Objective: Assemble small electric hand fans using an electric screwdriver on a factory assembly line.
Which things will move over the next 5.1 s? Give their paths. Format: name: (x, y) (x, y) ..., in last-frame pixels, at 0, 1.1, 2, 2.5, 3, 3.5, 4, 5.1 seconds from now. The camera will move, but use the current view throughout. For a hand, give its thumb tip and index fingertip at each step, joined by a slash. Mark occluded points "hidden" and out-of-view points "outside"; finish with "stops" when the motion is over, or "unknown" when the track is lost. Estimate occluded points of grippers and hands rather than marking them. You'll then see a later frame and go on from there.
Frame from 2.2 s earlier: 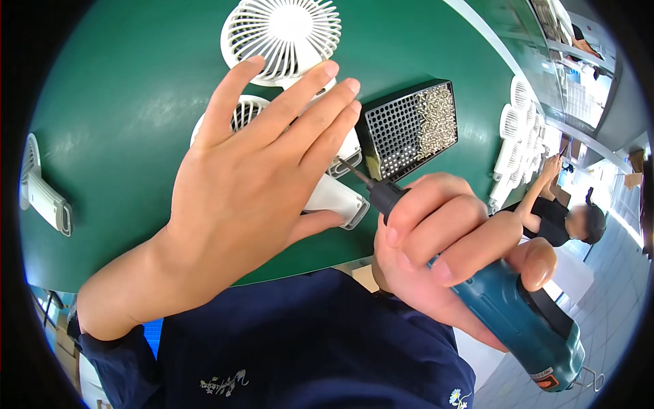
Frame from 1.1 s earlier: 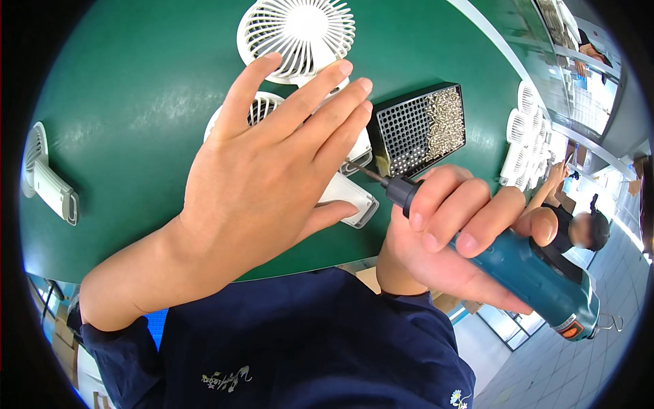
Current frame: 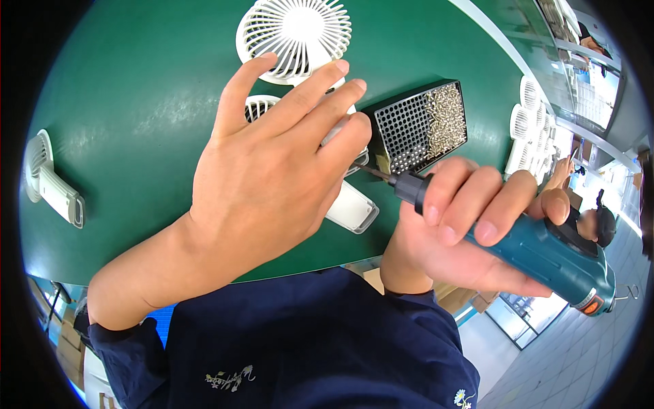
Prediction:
teal electric screwdriver: (516, 241) (508, 242) (491, 287) (540, 253) (531, 226) (528, 217) (530, 229) (523, 259)
white hand fan: (319, 77) hidden (321, 77) (301, 54) (267, 19) (265, 22) (262, 16) (262, 16)
white hand fan: (301, 176) (301, 176) (301, 176) (301, 176) (263, 128) (261, 130) (278, 148) (292, 152)
right hand: (549, 305)/(572, 208) (542, 307)/(560, 204) (505, 368)/(543, 247) (559, 318)/(593, 231) (546, 278)/(568, 189) (544, 273)/(564, 177) (540, 293)/(556, 191) (542, 322)/(561, 218)

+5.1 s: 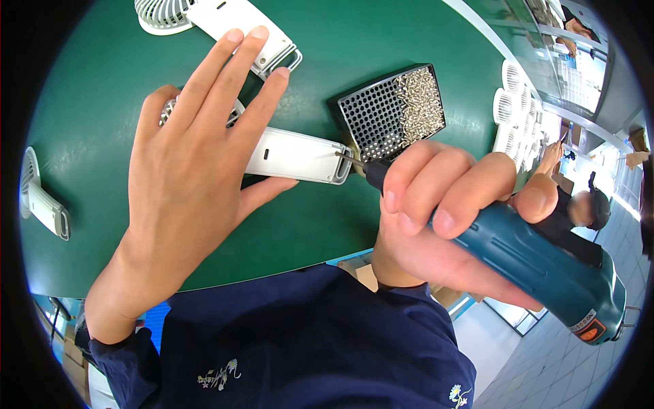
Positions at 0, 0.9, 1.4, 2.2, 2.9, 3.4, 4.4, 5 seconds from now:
teal electric screwdriver: (511, 251) (514, 218) (511, 228) (501, 280) (497, 291) (500, 246) (501, 250) (499, 243)
white hand fan: (261, 150) (258, 152) (261, 151) (265, 148) (263, 149) (254, 143) (247, 148) (249, 144)
left hand: (260, 174)/(275, 78) (257, 177)/(270, 80) (264, 174)/(273, 80) (261, 174)/(276, 81) (263, 174)/(275, 81) (309, 196)/(313, 168) (309, 178)/(312, 153) (306, 180)/(313, 168)
right hand: (537, 318)/(553, 200) (534, 281)/(544, 172) (529, 296)/(547, 183) (526, 336)/(549, 249) (518, 344)/(543, 249) (526, 306)/(537, 207) (530, 304)/(547, 214) (528, 303)/(546, 208)

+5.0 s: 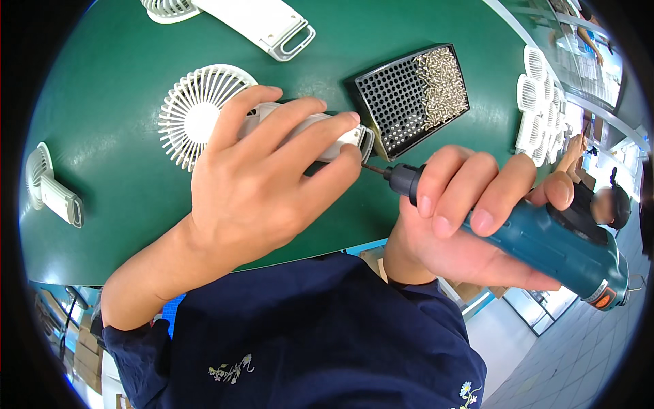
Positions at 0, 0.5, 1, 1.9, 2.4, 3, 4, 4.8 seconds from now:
teal electric screwdriver: (526, 233) (529, 245) (517, 236) (510, 278) (471, 156) (388, 150) (433, 61) (528, 158)
white hand fan: (230, 10) (230, 10) (230, 10) (230, 10) (230, 10) (230, 10) (437, 31) (532, 154)
white hand fan: (264, 127) (267, 128) (267, 129) (266, 126) (271, 145) (229, 162) (141, 17) (494, 35)
left hand: (324, 163)/(331, 151) (326, 173)/(333, 160) (329, 165)/(339, 150) (337, 160)/(346, 144) (315, 182)/(347, 137) (268, 191)/(299, 151) (171, 68)/(168, 23) (488, 68)/(493, 48)
right hand: (553, 301)/(576, 195) (557, 308)/(576, 209) (547, 309)/(566, 200) (531, 346)/(567, 249) (404, 187)/(408, 159) (320, 189)/(321, 183) (378, 115)/(414, 90) (515, 151)/(508, 161)

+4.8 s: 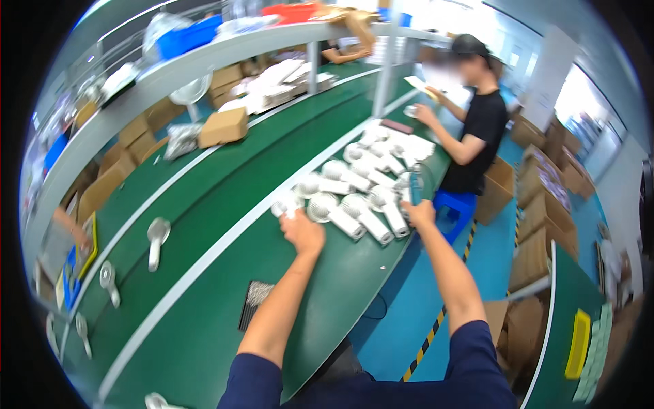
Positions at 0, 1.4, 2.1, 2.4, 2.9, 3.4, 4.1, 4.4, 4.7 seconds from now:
teal electric screwdriver: (416, 189) (338, 287) (333, 264) (335, 272) (340, 255) (352, 272) (337, 282) stops
white hand fan: (109, 282) (123, 260) (139, 252) (125, 307) (140, 360) stops
white hand fan with grey grille: (156, 241) (156, 241) (158, 238) (143, 297) (154, 354) stops
white hand fan: (83, 332) (83, 332) (83, 332) (83, 332) (83, 332) (82, 305) outside outside outside
left hand: (314, 221)/(301, 209) (133, 267)/(127, 268) (168, 254)/(152, 251) (159, 317)/(148, 312) (130, 332)/(126, 340) (93, 310)/(96, 315) outside outside (273, 407)/(276, 408)
right hand: (403, 203)/(414, 210) (340, 294)/(325, 297) (338, 282)/(324, 290) (337, 280)/(325, 289) (348, 276)/(333, 283) (352, 275)/(338, 280) (333, 274)/(321, 282) (331, 270)/(321, 280) (361, 268)/(345, 281)

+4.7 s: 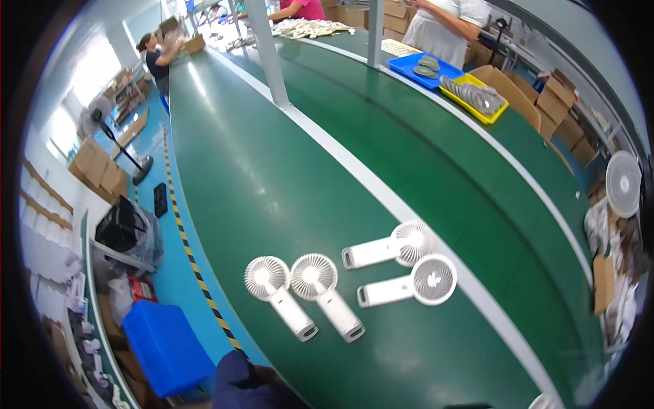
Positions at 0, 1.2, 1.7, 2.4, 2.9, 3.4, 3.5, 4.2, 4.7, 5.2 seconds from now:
white hand fan: (326, 294) (334, 288) (397, 378) (447, 396) (446, 394) (442, 393) (442, 393) (442, 394) (438, 395) (428, 390)
white hand fan: (279, 294) (314, 306) (377, 397) outside outside outside outside outside outside outside
left hand: (308, 324)/(307, 323) (315, 318)/(325, 301) (375, 407)/(399, 391) outside/(442, 391) outside/(444, 389) outside/(445, 389) outside/(445, 389) outside/(443, 388) outside/(442, 385) outside/(441, 389)

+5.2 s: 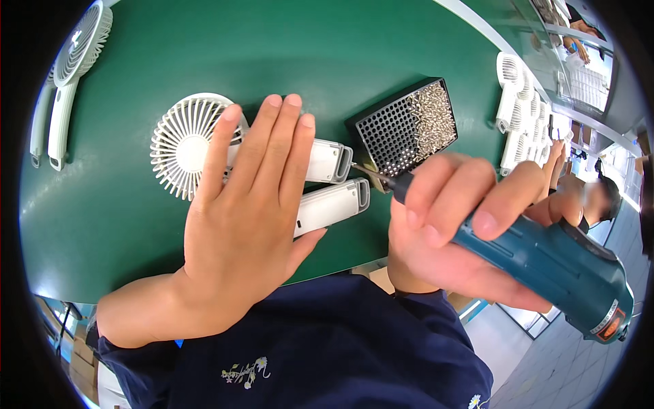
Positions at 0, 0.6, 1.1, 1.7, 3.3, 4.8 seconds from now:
teal electric screwdriver: (526, 256) (521, 221) (531, 245) (530, 233) (527, 214) (528, 266)
white hand fan: (250, 153) (248, 154) (254, 153) (254, 154) (253, 152) (261, 143)
left hand: (305, 226)/(299, 121) (315, 228)/(299, 125) (322, 225)/(305, 125) (301, 224)/(298, 119) (303, 224)/(298, 119) (329, 210)/(316, 118)
right hand: (547, 321)/(588, 214) (541, 286)/(564, 140) (535, 308)/(573, 181) (536, 282)/(561, 189) (536, 257)/(546, 168) (528, 296)/(548, 216)

